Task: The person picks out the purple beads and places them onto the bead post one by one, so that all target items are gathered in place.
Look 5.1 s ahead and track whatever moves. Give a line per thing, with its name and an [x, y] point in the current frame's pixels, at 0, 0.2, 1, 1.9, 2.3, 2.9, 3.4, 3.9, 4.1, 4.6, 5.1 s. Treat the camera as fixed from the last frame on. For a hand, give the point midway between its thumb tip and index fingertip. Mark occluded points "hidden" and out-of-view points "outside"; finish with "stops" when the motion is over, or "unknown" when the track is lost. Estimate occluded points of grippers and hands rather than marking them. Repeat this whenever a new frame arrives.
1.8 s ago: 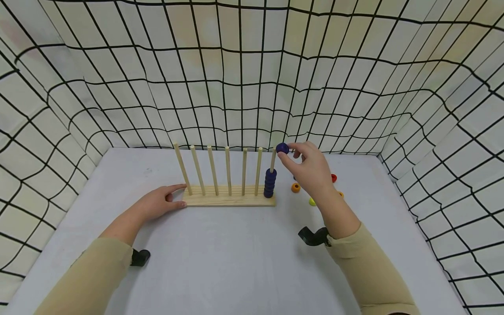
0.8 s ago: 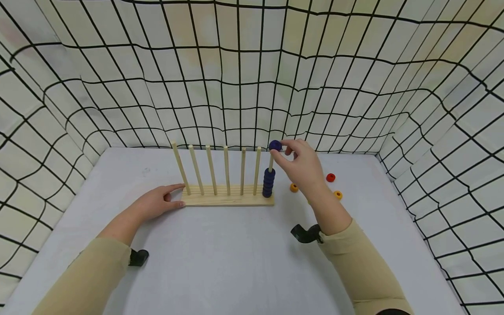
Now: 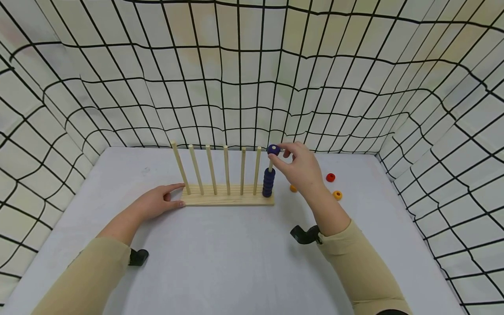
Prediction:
purple bead: [273, 150] [274, 150] [271, 167] stops
right hand: [263, 152] [263, 152] [265, 152] [275, 156] [284, 161] [289, 165] [288, 169] [288, 173] stops

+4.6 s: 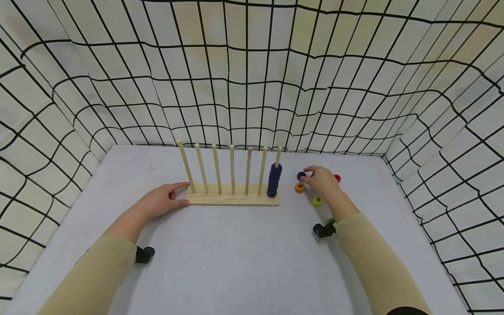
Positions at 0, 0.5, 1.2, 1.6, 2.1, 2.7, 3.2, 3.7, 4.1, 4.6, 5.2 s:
purple bead: [302, 176] [302, 176] [303, 174] [303, 173] [303, 174] [301, 174] [300, 172] [298, 169] [296, 163] [291, 156] [287, 149]
right hand: [293, 174] [293, 176] [293, 175] [294, 174] [294, 174] [292, 175] [291, 174] [288, 170] [285, 165] [281, 157] [277, 150]

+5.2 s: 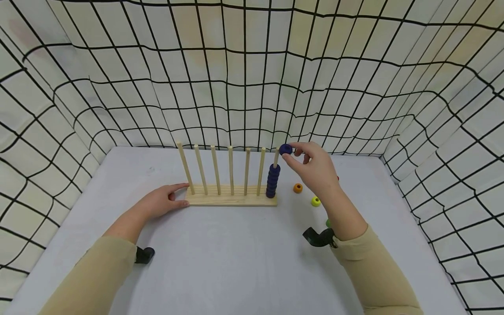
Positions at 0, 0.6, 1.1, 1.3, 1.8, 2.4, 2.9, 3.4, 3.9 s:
purple bead: [285, 150] [282, 147] [280, 147] [279, 148] [278, 150] [278, 150] [277, 155] [276, 163] [276, 163]

